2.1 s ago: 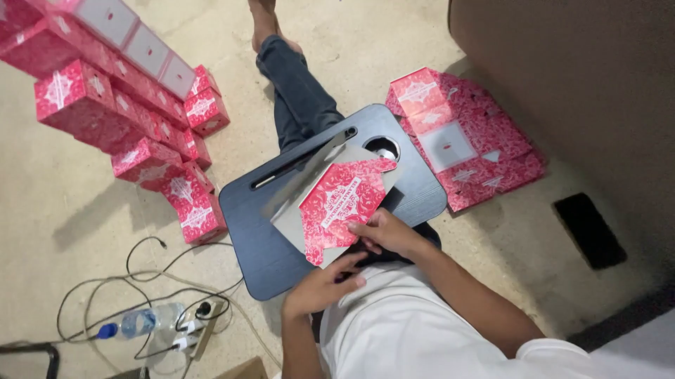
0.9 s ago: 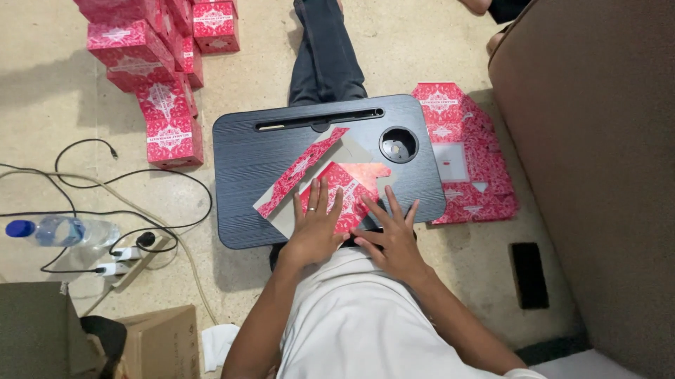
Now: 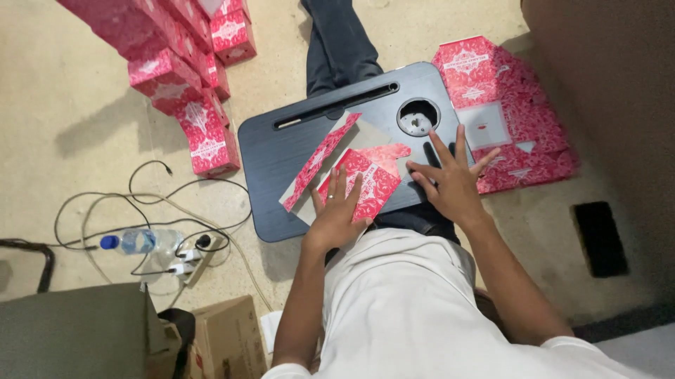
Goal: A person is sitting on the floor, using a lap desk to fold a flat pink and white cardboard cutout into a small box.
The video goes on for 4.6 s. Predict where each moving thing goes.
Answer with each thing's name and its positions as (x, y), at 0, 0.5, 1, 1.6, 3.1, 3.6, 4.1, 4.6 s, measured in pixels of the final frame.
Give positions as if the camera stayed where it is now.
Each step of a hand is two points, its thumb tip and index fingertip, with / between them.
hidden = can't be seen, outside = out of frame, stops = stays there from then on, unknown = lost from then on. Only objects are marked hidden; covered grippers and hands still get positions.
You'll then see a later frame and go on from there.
pink and white cardboard box cutout: (345, 173) (351, 177) (349, 182) (307, 158) (336, 121) (332, 121) (339, 124) (336, 126)
left hand: (372, 223)/(359, 176) (371, 232)/(351, 177) (362, 209)/(334, 170) (304, 205)/(300, 220) (385, 193)/(360, 146) (381, 192)/(368, 157) (377, 194)/(360, 159) (377, 196)/(358, 160)
right hand: (414, 173)/(411, 169) (396, 196)/(393, 194) (402, 186)/(405, 169) (405, 184)/(402, 170) (385, 212)/(376, 180) (385, 204)/(373, 187) (385, 201)/(372, 193) (377, 188)/(366, 177)

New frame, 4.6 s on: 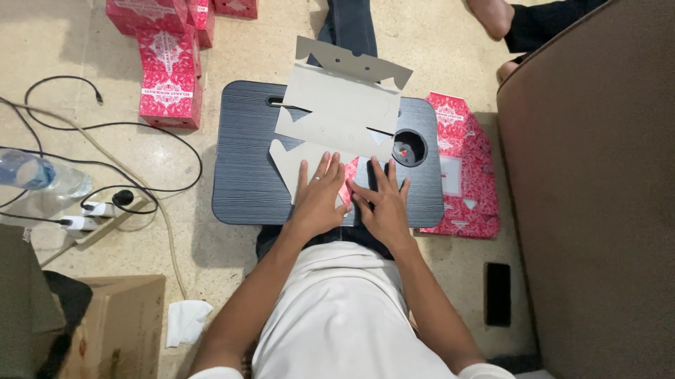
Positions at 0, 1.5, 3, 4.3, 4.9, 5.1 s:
pink and white cardboard box cutout: (334, 126) (334, 145) (343, 138) (350, 164) (358, 163) (370, 167)
left hand: (351, 207)/(342, 166) (332, 192)/(337, 166) (337, 193)/(340, 168) (307, 210)/(319, 192) (326, 188)/(336, 172) (343, 198)/(366, 183)
right hand: (354, 198)/(346, 185) (347, 225)/(370, 186) (349, 189)/(364, 160) (376, 229)/(390, 184) (394, 213)/(395, 213) (406, 195)/(408, 193)

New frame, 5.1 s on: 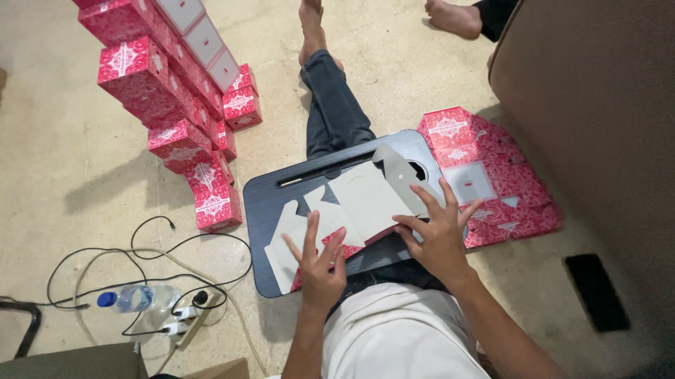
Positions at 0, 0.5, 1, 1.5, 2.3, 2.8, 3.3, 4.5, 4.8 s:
pink and white cardboard box cutout: (350, 214) (347, 215) (341, 223) (328, 228) (329, 230) (331, 229) (330, 229) (328, 213) (326, 180)
left hand: (338, 248)/(347, 230) (378, 252)/(383, 227) (361, 254)/(353, 222) (353, 247)/(342, 229) (351, 248)/(351, 234) (348, 255)/(355, 230) (344, 260)/(359, 238) (265, 305)/(259, 310) (292, 286)/(285, 285)
right hand: (397, 226)/(395, 224) (402, 228)/(403, 215) (433, 221)/(413, 217) (405, 252)/(393, 239) (393, 227)/(398, 198) (348, 253)/(377, 210) (391, 228)/(392, 203) (403, 185)/(404, 177) (421, 165)/(437, 144)

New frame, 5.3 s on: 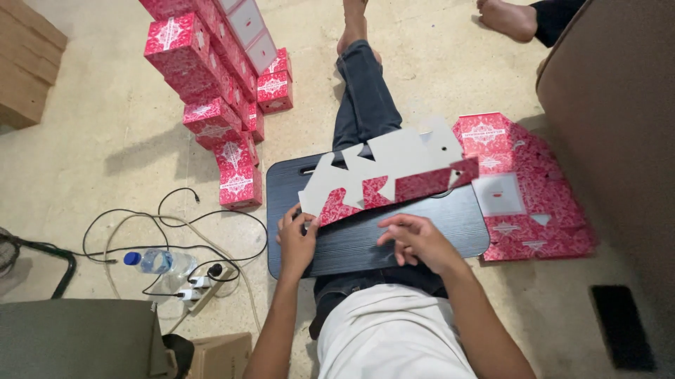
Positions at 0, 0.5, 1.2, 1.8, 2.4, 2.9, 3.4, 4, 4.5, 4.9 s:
pink and white cardboard box cutout: (388, 174) (408, 175) (392, 170) (393, 174) (383, 193) (370, 209) (371, 205) (372, 205) (367, 203) (365, 202)
left hand: (317, 219)/(316, 224) (354, 229)/(340, 226) (367, 237)/(371, 246) (365, 244)/(366, 256) (351, 236)/(360, 259) (363, 241)/(369, 265) (377, 243)/(376, 253) (358, 245)/(356, 258) (381, 243)/(379, 260) (381, 241)/(376, 259)
right hand: (389, 227)/(381, 224) (366, 218)/(366, 235) (371, 227)/(380, 242) (398, 208)/(406, 225) (367, 235)/(375, 250) (368, 244)/(375, 267) (394, 226)/(407, 251) (390, 225)/(396, 250) (383, 234)/(391, 261) (408, 217)/(409, 251)

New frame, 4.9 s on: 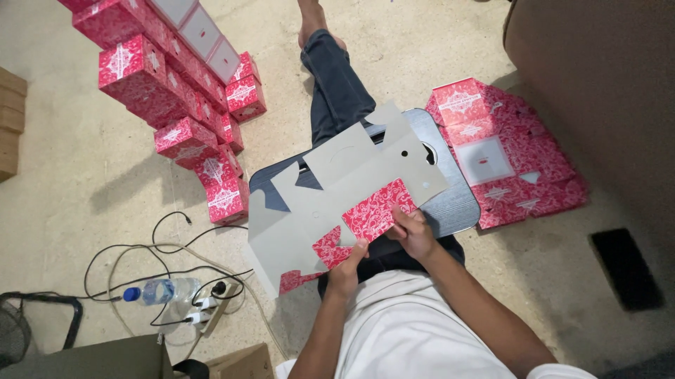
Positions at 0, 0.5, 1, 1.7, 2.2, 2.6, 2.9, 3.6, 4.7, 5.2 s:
pink and white cardboard box cutout: (346, 198) (332, 208) (335, 207) (357, 184) (396, 176) (404, 170) (398, 169) (399, 176) (356, 204) (346, 205)
left hand: (367, 234)/(367, 253) (337, 244)/(335, 264) (353, 245)/(354, 262) (296, 231)/(317, 237) (354, 234)/(373, 244) (370, 233)/(381, 249) (369, 237)/(380, 252) (341, 241)/(353, 247) (366, 238)/(368, 256) (367, 237)/(373, 251)
right hand: (392, 204)/(400, 238) (396, 217)/(403, 229) (434, 186)/(419, 226) (463, 174)/(429, 172) (390, 214)/(390, 221) (369, 237)/(379, 239) (386, 211)/(384, 227) (393, 202)/(398, 222) (380, 231)/(392, 246) (373, 230)/(393, 252)

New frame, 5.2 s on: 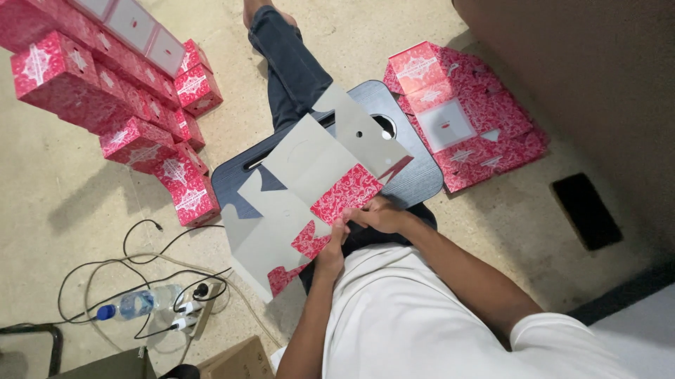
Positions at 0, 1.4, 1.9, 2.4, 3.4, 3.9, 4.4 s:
pink and white cardboard box cutout: (313, 189) (310, 186) (297, 156) (293, 176) (320, 168) stops
left hand: (339, 218)/(348, 231) (314, 212)/(328, 227) (310, 210)/(319, 218) (344, 213)/(333, 195) (360, 213)/(347, 224) (361, 222)/(346, 220) (346, 224)/(358, 218)
right hand: (344, 211)/(367, 229) (388, 160)/(383, 181) (373, 164)/(371, 172) (358, 219)/(368, 236) (389, 191)/(400, 165) (381, 206)/(378, 194) (378, 259)/(369, 237)

